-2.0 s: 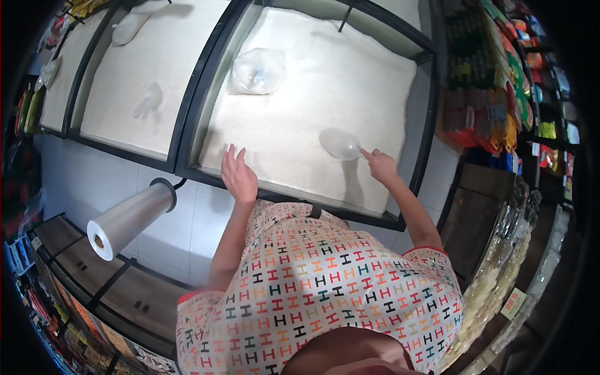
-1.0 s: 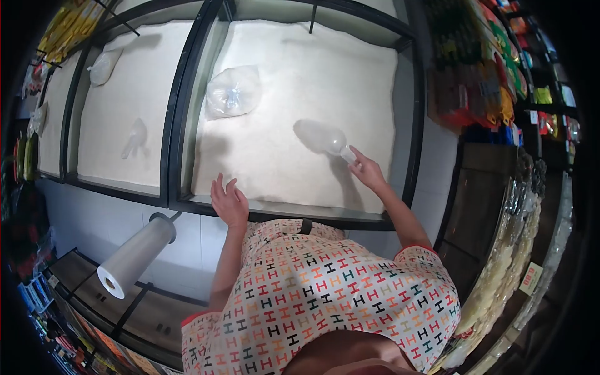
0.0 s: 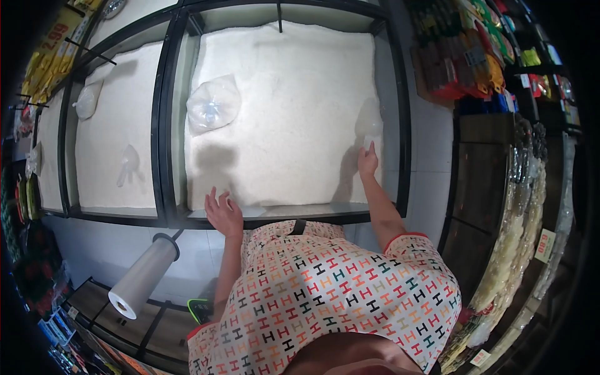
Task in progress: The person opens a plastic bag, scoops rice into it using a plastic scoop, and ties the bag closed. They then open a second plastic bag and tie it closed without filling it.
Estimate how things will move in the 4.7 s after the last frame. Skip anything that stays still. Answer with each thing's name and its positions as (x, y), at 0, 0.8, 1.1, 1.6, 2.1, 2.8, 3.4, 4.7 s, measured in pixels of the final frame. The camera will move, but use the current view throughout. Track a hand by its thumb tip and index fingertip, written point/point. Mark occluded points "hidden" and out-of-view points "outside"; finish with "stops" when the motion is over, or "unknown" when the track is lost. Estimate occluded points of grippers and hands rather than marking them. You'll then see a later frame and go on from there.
translucent plastic scoop: (369, 124) (325, 108) (260, 156) (288, 125) (230, 197) (238, 231) (242, 237) (316, 179)
left hand: (228, 201)/(227, 194) (238, 202)/(237, 194) (234, 203)/(234, 197) (228, 209)/(227, 202) (228, 214)/(225, 210) (232, 228)/(229, 228) (231, 239)/(229, 238) (241, 243)/(239, 242)
right hand: (362, 148)/(372, 142) (327, 141)/(335, 129) (288, 182)/(285, 164) (308, 153)/(313, 142) (258, 202)/(254, 192) (249, 231)/(247, 219) (266, 233)/(262, 222) (341, 198)/(340, 205)

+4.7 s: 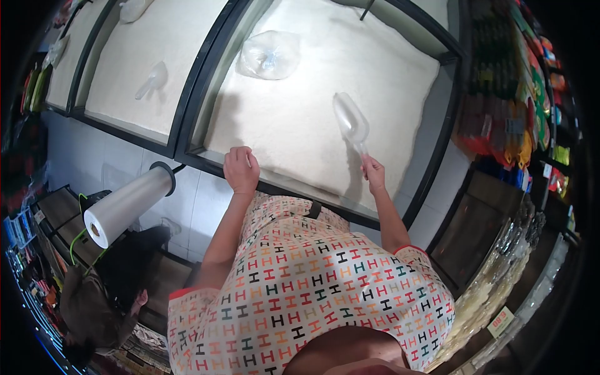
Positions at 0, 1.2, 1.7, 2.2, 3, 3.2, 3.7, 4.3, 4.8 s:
translucent plastic scoop: (352, 122) (350, 91) (346, 92) (390, 123) (407, 183) (393, 181) (399, 189) stops
clear plastic rice bag: (269, 55) (269, 55) (269, 55) (269, 55) (265, 64) (266, 65) (266, 67) (273, 71) (281, 75)
left hand: (249, 154)/(249, 152) (254, 160)/(254, 157) (254, 160)/(254, 157) (275, 91)/(266, 73) (265, 69)/(272, 62) (269, 71)/(273, 63) (272, 70)/(270, 64) (274, 70)/(276, 60) (266, 65)/(268, 50)
right hand: (365, 155)/(361, 163) (360, 121)/(356, 124) (358, 123)/(356, 125) (392, 162)/(401, 154) (415, 208)/(419, 200) (401, 204)/(406, 199) (374, 145)/(375, 137) (283, 70)/(282, 63) (281, 73)/(283, 70)

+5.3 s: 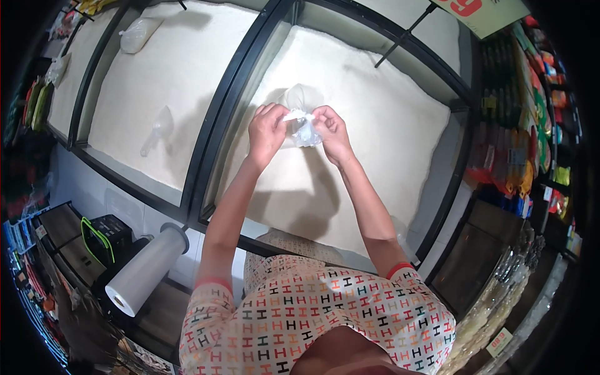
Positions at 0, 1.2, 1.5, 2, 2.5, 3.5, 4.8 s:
clear plastic rice bag: (300, 118) (302, 200) stops
left hand: (283, 119)/(286, 116) (300, 187)/(296, 181) (294, 191)/(288, 184) (301, 198)/(301, 191) (303, 198)/(300, 192) (299, 198)/(296, 197) (299, 194)/(297, 195)
right hand: (312, 122)/(313, 118) (310, 203)/(307, 192) (306, 199)/(305, 193) (306, 199)/(306, 194) (309, 204)/(308, 197) (308, 204)/(307, 200) (305, 200)/(308, 197)

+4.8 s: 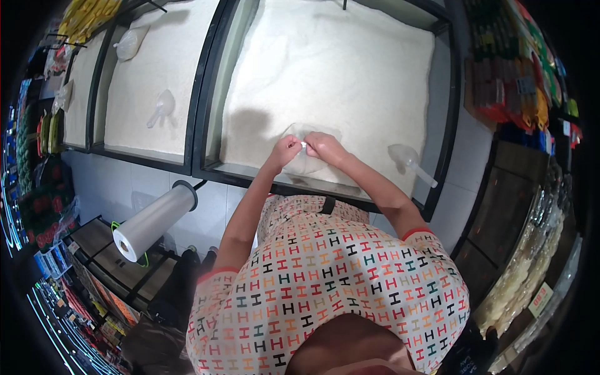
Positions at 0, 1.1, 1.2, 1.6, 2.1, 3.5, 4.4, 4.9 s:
left hand: (301, 145)/(300, 147) (305, 147)/(304, 154) (306, 146)/(304, 152) (307, 148)/(302, 147) (312, 147)/(306, 145) (312, 148)/(306, 141) (314, 145)/(313, 138) (315, 147)/(314, 139)
right hand: (308, 149)/(310, 145) (311, 153)/(311, 150) (311, 152)/(313, 149) (312, 150)/(318, 147) (312, 151)/(318, 147) (314, 154)/(318, 149) (316, 149)/(320, 144) (319, 152)/(320, 146)

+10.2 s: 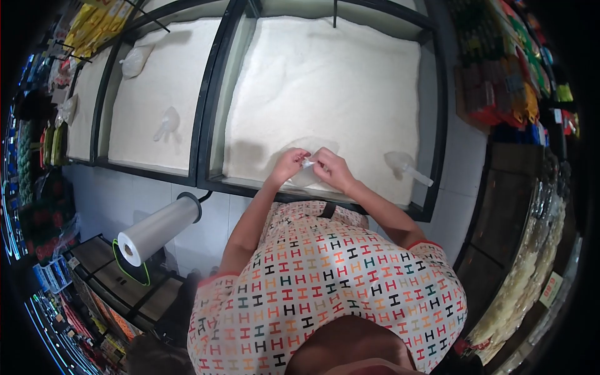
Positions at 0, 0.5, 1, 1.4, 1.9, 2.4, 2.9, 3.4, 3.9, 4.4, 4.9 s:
clear plastic rice bag: (308, 163) (309, 160) (307, 157) (310, 155) (312, 141) (327, 138) (335, 129) (341, 113) (347, 112) (347, 106) (351, 96)
left hand: (305, 160)/(308, 152) (303, 153)/(298, 150) (283, 180)/(275, 158) (289, 176)/(281, 159) (293, 153)/(289, 158) (294, 145)/(306, 150) (293, 114)/(295, 113) (294, 99)/(285, 90) (300, 108)/(292, 87) (289, 87)/(287, 78) (284, 75)/(282, 77)
right hand: (316, 164)/(314, 162) (328, 146)/(327, 144) (337, 173)/(331, 142) (328, 165)/(324, 142) (329, 144)/(332, 140) (351, 152)/(344, 154) (384, 124)/(376, 130) (397, 116)/(398, 106) (401, 114)/(400, 105) (409, 104)/(408, 96) (424, 94)/(422, 92)

